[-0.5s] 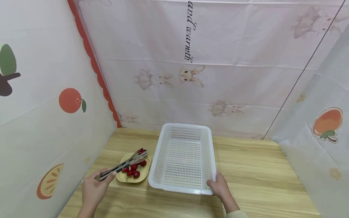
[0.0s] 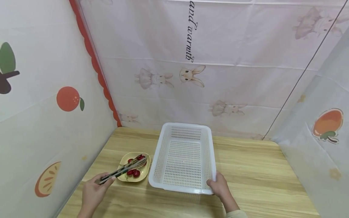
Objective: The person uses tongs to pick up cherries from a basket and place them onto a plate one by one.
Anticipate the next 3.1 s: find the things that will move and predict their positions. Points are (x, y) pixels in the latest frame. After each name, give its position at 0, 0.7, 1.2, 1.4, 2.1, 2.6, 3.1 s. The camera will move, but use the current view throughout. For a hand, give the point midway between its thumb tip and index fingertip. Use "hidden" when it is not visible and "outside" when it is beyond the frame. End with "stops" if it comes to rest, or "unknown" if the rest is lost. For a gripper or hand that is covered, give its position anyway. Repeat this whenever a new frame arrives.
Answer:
metal tongs: (123, 170) (119, 166) (114, 158) (112, 156) (112, 159) (114, 160) (115, 163)
left hand: (111, 175) (106, 172) (103, 165) (102, 162) (102, 164) (104, 169) (106, 176)

